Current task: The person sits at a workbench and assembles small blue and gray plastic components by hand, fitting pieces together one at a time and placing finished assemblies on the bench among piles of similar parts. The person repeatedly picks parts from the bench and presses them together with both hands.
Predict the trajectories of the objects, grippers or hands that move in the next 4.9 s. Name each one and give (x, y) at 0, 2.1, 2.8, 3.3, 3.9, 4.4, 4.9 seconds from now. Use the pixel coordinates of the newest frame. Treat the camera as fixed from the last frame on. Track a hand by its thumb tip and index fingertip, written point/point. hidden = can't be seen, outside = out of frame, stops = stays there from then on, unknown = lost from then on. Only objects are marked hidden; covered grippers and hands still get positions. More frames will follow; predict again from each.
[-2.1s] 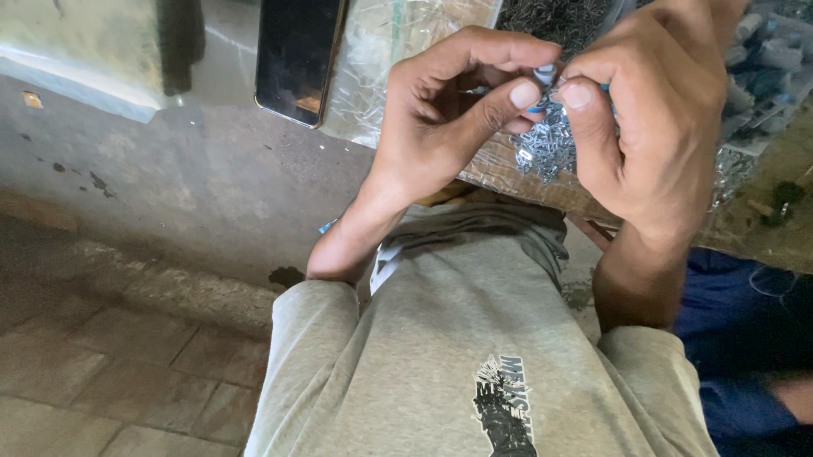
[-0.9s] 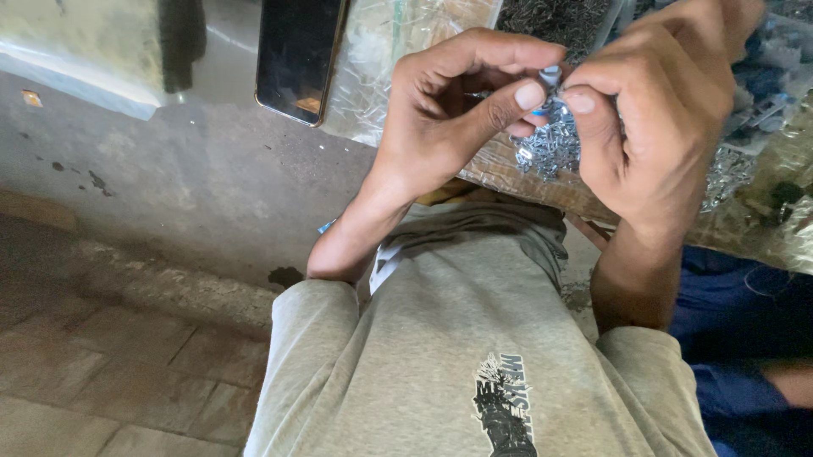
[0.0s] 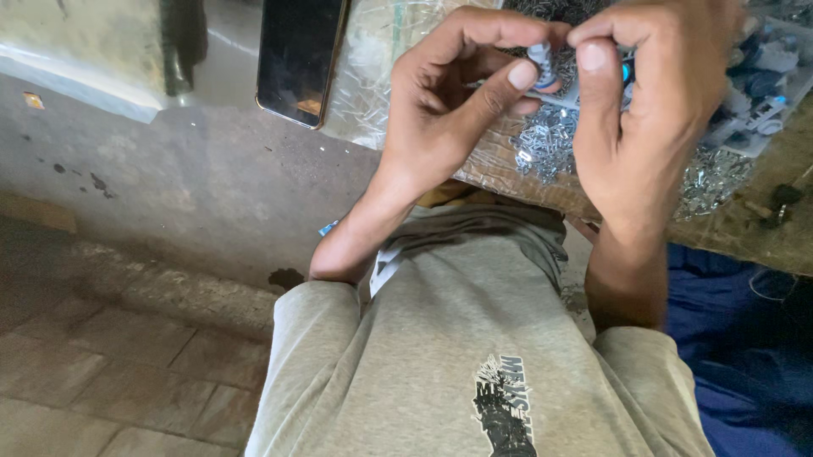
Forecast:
gray lock cylinder with blue cap: (542, 66) (453, 106) (551, 253) (550, 247) (563, 247) (562, 279) (559, 249)
left hand: (524, 74)/(526, 43) (451, 111)/(441, 89) (537, 259)/(547, 235) (538, 250)/(548, 229) (547, 249)/(564, 226) (548, 283)/(564, 266) (551, 252)/(563, 236)

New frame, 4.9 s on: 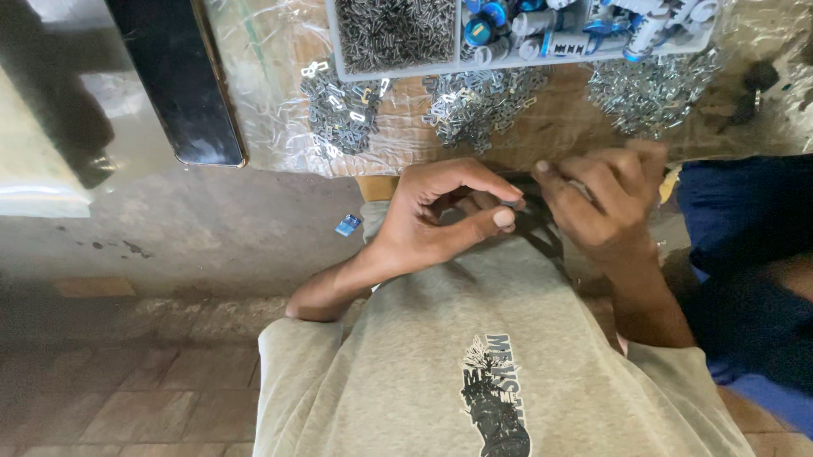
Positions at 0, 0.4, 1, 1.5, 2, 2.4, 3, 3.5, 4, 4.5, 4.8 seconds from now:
gray lock cylinder with blue cap: (511, 212) (512, 211) (515, 214) (504, 210) (497, 207) (506, 215) (473, 200) (471, 203) (360, 187) (380, 188) (398, 193)
left hand: (504, 217)/(511, 197) (504, 212)/(513, 192) (510, 221)/(518, 198) (501, 216)/(508, 194) (489, 208)/(497, 187) (497, 227)/(499, 205) (468, 210)/(472, 181) (467, 216)/(470, 192) (358, 197)/(345, 174) (376, 196)/(367, 170) (390, 198)/(386, 175)
right hand: (533, 182)/(546, 162) (518, 208)/(534, 221) (541, 180)/(586, 115) (544, 183)/(543, 166) (512, 201)/(518, 203) (501, 232)/(523, 222) (505, 186)/(513, 185) (470, 209)/(488, 202) (402, 187)/(399, 134) (421, 184)/(432, 131) (423, 175)/(423, 173)

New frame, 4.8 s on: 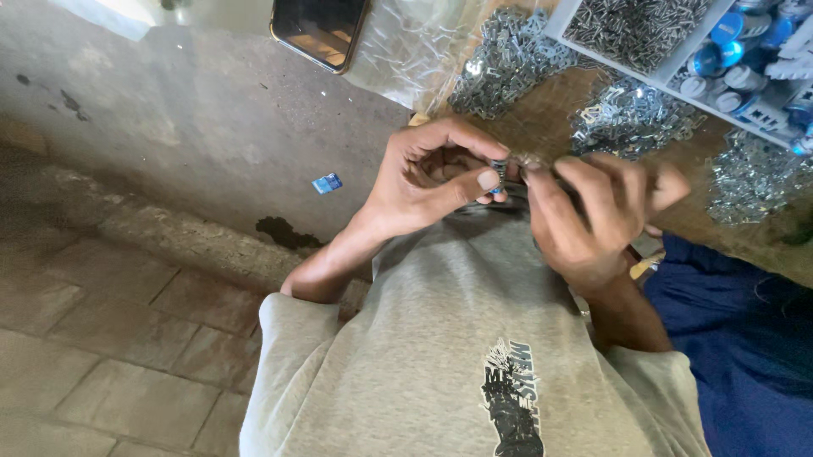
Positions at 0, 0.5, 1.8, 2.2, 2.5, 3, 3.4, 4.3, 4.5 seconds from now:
gray lock cylinder with blue cap: (499, 176) (519, 180) (537, 184) (577, 229) (600, 250) (588, 281) (583, 237) (600, 245) (574, 241)
key with black head: outside outside outside outside outside outside outside (618, 250) (603, 253)
left hand: (489, 178)/(497, 154) (510, 189)/(522, 162) (524, 190)/(535, 166) (566, 234)/(580, 216) (589, 250)/(606, 232) (577, 284)/(597, 271) (571, 250)/(583, 221) (589, 258)/(612, 230) (566, 261)/(587, 227)
right hand: (528, 170)/(534, 168) (525, 174)/(540, 171) (538, 193)/(558, 212) (587, 239)/(604, 271) (602, 263)/(625, 296) (589, 284)/(627, 252) (769, 257)/(785, 254) (583, 265)/(634, 225) (593, 295)/(603, 256)

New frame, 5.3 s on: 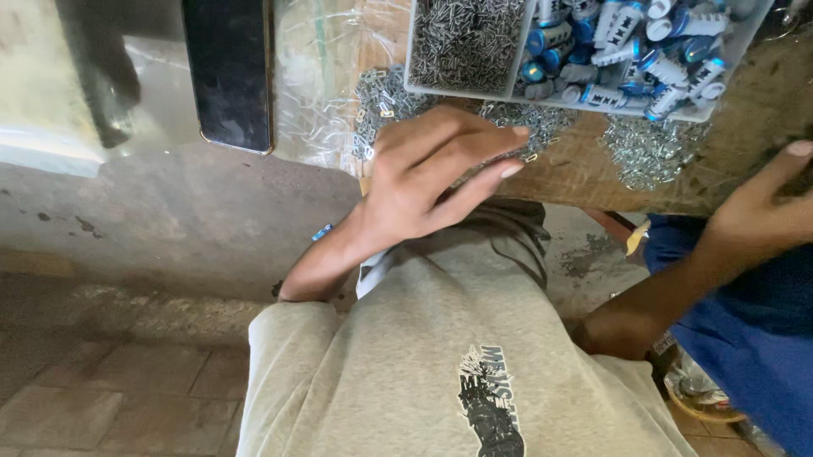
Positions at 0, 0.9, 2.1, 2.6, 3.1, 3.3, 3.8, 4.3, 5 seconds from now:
gray lock cylinder with blue cap: hidden (364, 35) (467, 70) (468, 77) (442, 63) (423, 52) (458, 62) (470, 74) (466, 61)
left hand: (519, 166)/(521, 134) (360, 43)/(346, 17) (454, 84)/(451, 47) (458, 91)/(458, 58) (430, 73)/(426, 43) (413, 64)/(407, 38) (443, 79)/(439, 40) (457, 93)/(451, 50) (449, 74)/(447, 38)

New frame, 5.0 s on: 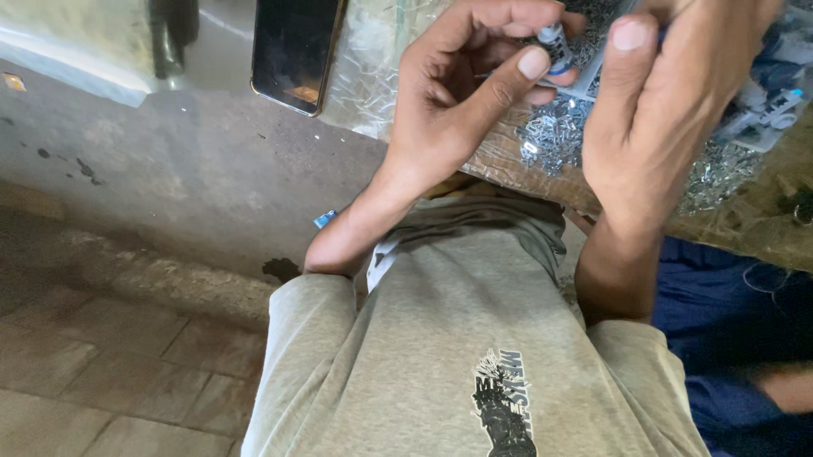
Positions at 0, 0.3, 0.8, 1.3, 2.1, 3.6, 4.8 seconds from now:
gray lock cylinder with blue cap: (555, 49) (556, 51) (537, 49) (533, 48) (552, 76) (543, 58) (478, 102)
left hand: (534, 61)/(542, 22) (535, 66)/(540, 27) (518, 61)/(522, 26) (521, 64)/(522, 26) (540, 89)/(550, 48) (528, 72)/(532, 34) (459, 110)/(464, 75)
right hand: (618, 30)/(629, 49) (598, 38)/(601, 49) (595, 47)/(586, 39) (617, 44)/(617, 21) (582, 83)/(595, 76) (614, 56)/(615, 46) unknown

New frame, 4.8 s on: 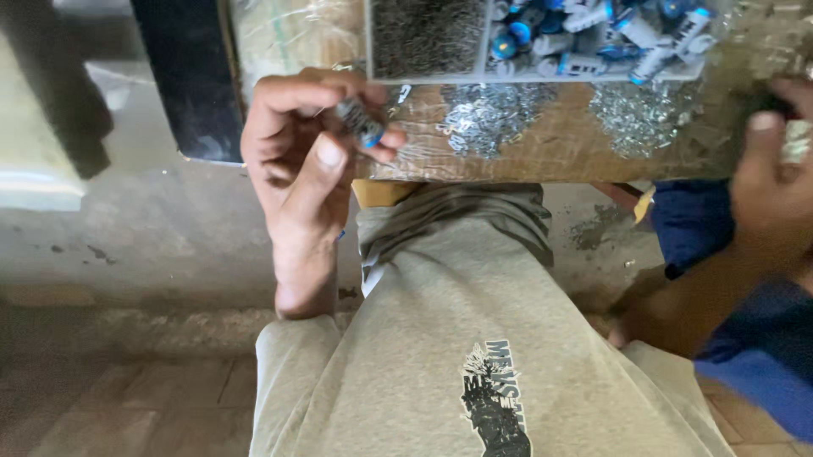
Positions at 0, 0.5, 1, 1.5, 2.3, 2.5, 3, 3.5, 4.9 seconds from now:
gray lock cylinder with blue cap: (360, 123) (463, 194) (500, 219) (522, 217) (497, 212) (496, 212) (500, 212) (467, 209) (493, 214)
left hand: (340, 139)/(338, 99) (451, 203)/(451, 173) (489, 228)/(498, 200) (509, 225)/(519, 196) (494, 222)/(501, 193) (487, 219)/(498, 191) (494, 217)/(500, 194) (461, 215)/(469, 196) (481, 221)/(484, 200)

